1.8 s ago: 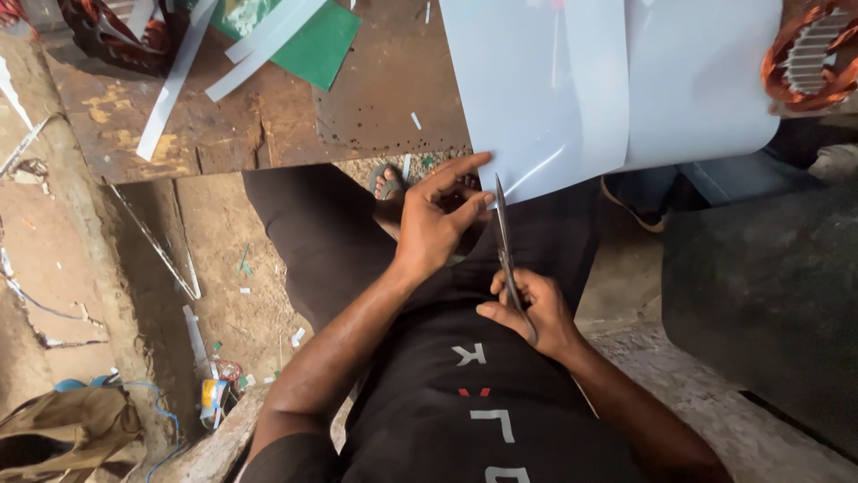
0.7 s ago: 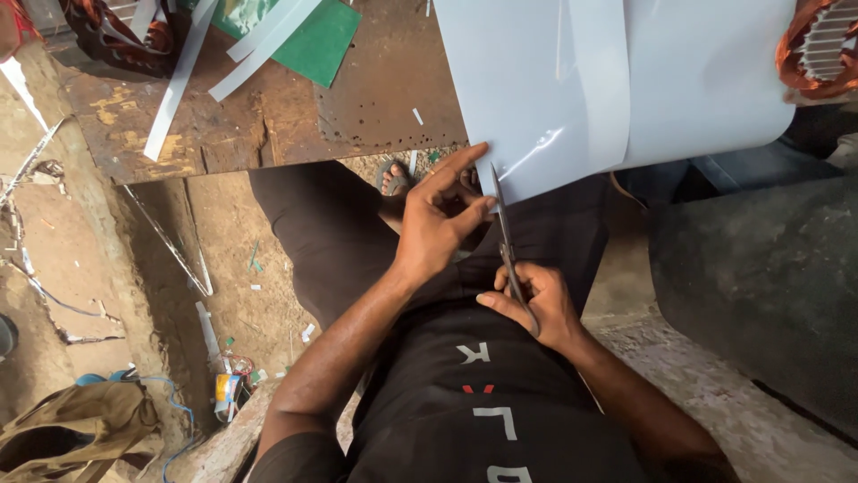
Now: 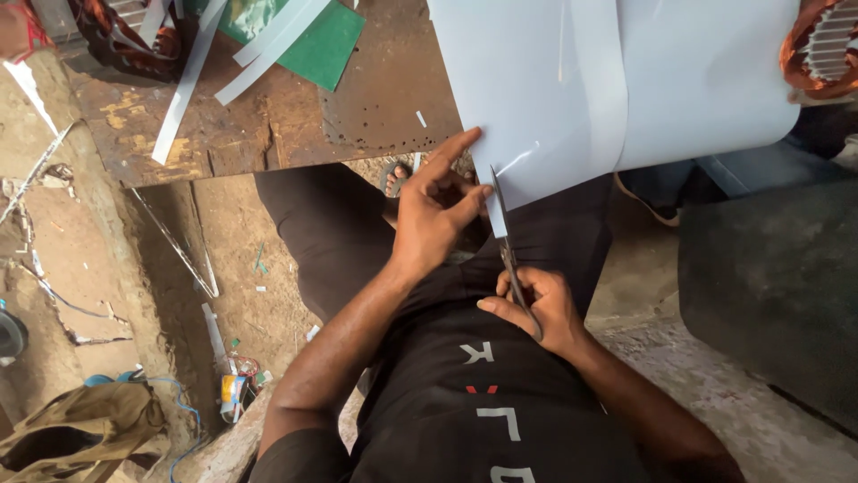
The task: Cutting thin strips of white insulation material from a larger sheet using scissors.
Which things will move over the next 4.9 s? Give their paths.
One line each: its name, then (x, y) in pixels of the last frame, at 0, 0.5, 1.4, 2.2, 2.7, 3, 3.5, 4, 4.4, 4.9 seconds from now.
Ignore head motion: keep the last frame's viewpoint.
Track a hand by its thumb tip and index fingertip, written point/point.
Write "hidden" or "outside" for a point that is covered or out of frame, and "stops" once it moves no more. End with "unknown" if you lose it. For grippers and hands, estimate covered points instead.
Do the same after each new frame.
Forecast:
metal scissors: (505, 251) (505, 244) (504, 237) (500, 235) (501, 233) (499, 229) (501, 227) (499, 224) (498, 220) (498, 208)
white insulation sheet: (530, 74) (532, 69) (529, 73) (528, 76) (529, 79) (530, 75) (535, 91) (533, 94) (534, 92) (538, 104)
thin white strip: (495, 215) (493, 212) (492, 213) (490, 210) (489, 210) (487, 202) (488, 202) (483, 192) (479, 185) (481, 184)
left hand: (487, 194)/(478, 136) (488, 204)/(476, 140) (483, 187)/(467, 118) (482, 191)/(466, 116) (476, 174)/(466, 106) (479, 174)/(465, 103) (486, 194)/(470, 122) (472, 157)/(454, 87) (476, 163)/(458, 93) (479, 178)/(463, 106)
right hand: (486, 304)/(503, 301) (483, 293)/(502, 291) (481, 287)/(498, 285) (477, 285)/(495, 286) (476, 287)/(493, 287) (475, 287)/(496, 291) (476, 283)/(495, 284) (471, 280)/(491, 277) (470, 277)/(491, 276) (471, 272)/(492, 269)

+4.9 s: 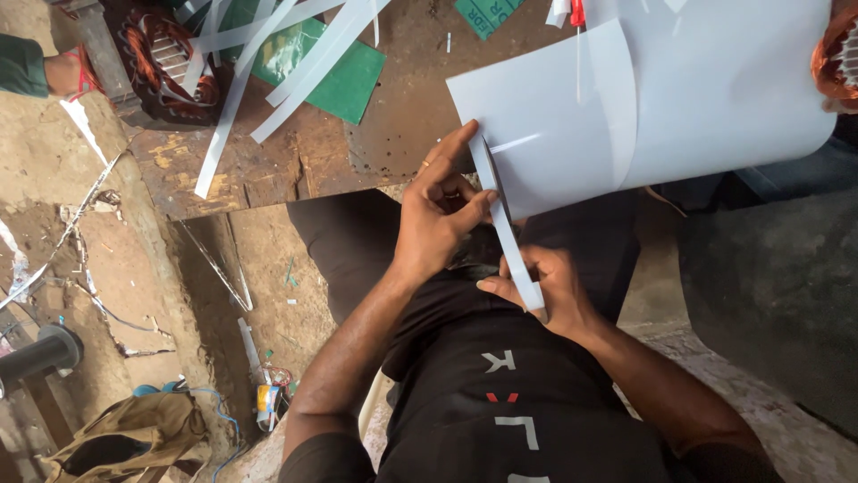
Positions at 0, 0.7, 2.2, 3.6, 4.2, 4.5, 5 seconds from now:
metal scissors: (512, 225) (503, 218) (453, 100) (546, 42) stops
white insulation sheet: (550, 123) (547, 132) (515, 71) (567, 59) stops
thin white strip: (495, 201) (490, 205) (454, 132) (320, 111) (320, 111) (315, 109) (302, 8)
thin white strip: (337, 47) (337, 47) (337, 47) (337, 47) (337, 47) (337, 47) (322, 3)
thin white strip: (337, 30) (337, 30) (337, 30) (337, 30) (337, 30) (337, 30) outside
left hand: (492, 198)/(476, 129) (482, 180)/(461, 111) (440, 125)/outside outside outside/(456, 459) (442, 185)/(415, 146) (439, 47)/outside
right hand: (486, 287)/(507, 284) (481, 282)/(497, 276) (438, 203)/(454, 184) (486, 105)/(499, 108) (482, 107)/(497, 113) stops

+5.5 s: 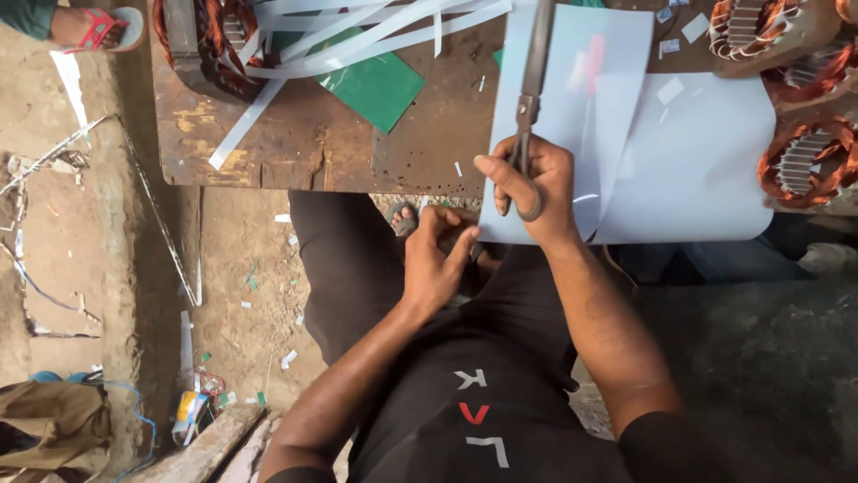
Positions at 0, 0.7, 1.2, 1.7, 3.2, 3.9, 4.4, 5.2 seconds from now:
metal scissors: (527, 109) (575, 268) (501, 268) (496, 293) (498, 290) (501, 282) (501, 277) (505, 267)
white insulation sheet: (563, 123) (552, 130) (499, 110) (503, 95) (524, 127) (530, 135) (534, 129) (539, 121)
left hand: (474, 229)/(459, 221) (507, 234)/(519, 190) (450, 212)/(451, 170) (471, 204)/(467, 167) (486, 235)/(482, 186) (491, 248)/(485, 193) (493, 220)/(487, 167) (500, 240)/(487, 175)
right hand: (486, 158)/(492, 164) (521, 302)/(529, 298) (470, 313)/(479, 319) (476, 340)/(488, 342) (477, 338)/(492, 333) (478, 332)/(494, 331) (479, 327)/(495, 330) (481, 312)/(495, 313)

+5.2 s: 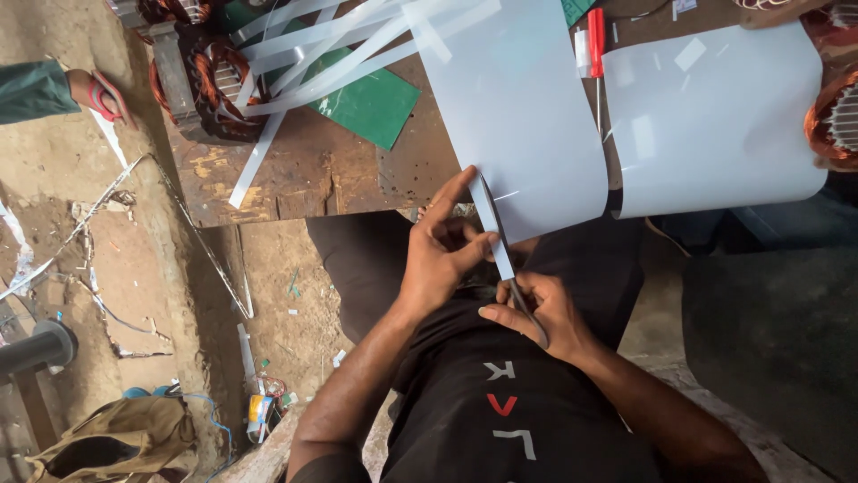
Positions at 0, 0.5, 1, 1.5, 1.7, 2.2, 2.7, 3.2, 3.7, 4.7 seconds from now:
metal scissors: (509, 262) (507, 258) (508, 258) (506, 252) (503, 255) (500, 245) (500, 246) (500, 249) (498, 245) (494, 244)
white insulation sheet: (516, 107) (517, 107) (521, 107) (518, 109) (518, 110) (520, 125) (521, 134) (529, 135) (524, 142) (529, 147)
thin white strip: (493, 239) (492, 239) (493, 234) (493, 235) (488, 232) (487, 229) (488, 234) (485, 230) (483, 225) (478, 224)
left hand: (494, 239)/(473, 172) (482, 209)/(465, 147) (488, 215)/(469, 152) (489, 225)/(468, 161) (477, 193)/(461, 133) (480, 210)/(463, 146) (486, 230)/(458, 154) (473, 197)/(453, 126) (474, 208)/(451, 137) (467, 182)/(451, 119)
right hand: (488, 312)/(505, 309) (485, 312)/(503, 312) (487, 311)/(509, 314) (483, 307)/(504, 309) (480, 312)/(501, 315) (479, 301)/(502, 304) (479, 301)/(500, 302) stops

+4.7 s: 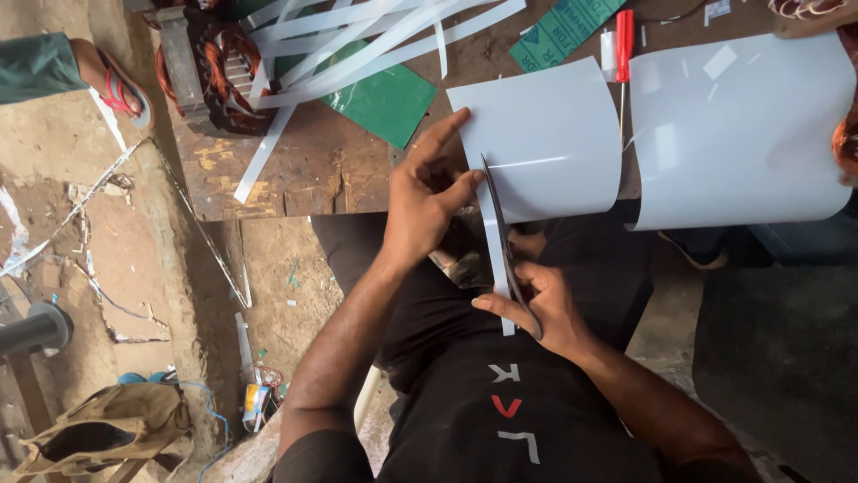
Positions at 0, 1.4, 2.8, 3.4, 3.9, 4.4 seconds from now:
metal scissors: (504, 241) (500, 218) (500, 127) (560, 103) (559, 93) (556, 106)
white insulation sheet: (544, 145) (553, 157) (537, 112) stops
thin white strip: (489, 221) (490, 217) (416, 137) outside (328, 84) (339, 21)
left hand: (479, 179)/(465, 114) (494, 218)/(461, 128) (434, 122)/(372, 6) outside (378, 72)/(364, 53) outside
right hand: (481, 302)/(499, 298) (478, 284)/(502, 284) (464, 216)/(482, 197) (510, 168)/(514, 157) (513, 164)/(512, 151) (512, 172)/(511, 158)

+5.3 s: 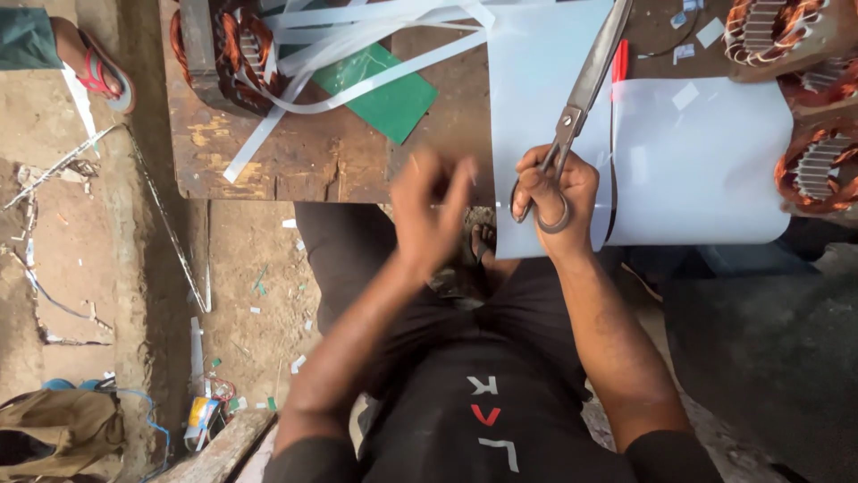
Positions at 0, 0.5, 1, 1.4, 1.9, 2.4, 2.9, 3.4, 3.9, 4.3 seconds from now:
metal scissors: (570, 123) (564, 143) (577, 134) (587, 180) (602, 201) (577, 286) (523, 304) (508, 296) stops
white insulation sheet: (552, 127) (545, 152) (546, 173) (686, 157) (508, 132) (515, 129) (528, 134) (532, 146) stops
left hand: (468, 164)/(452, 176) (487, 210)/(476, 193) (522, 160)/(515, 155) (531, 114)/(566, 80) (466, 221)/(459, 189) (485, 228)/(482, 203) (495, 240)/(493, 204) (494, 248)/(492, 201) stops
right hand: (529, 173)/(524, 163) (532, 193)/(522, 191) (576, 180)/(547, 186) (621, 273)/(581, 241) (546, 231)/(543, 221) (537, 318)/(540, 325) (506, 361)/(514, 350) (490, 348)/(503, 339) stops

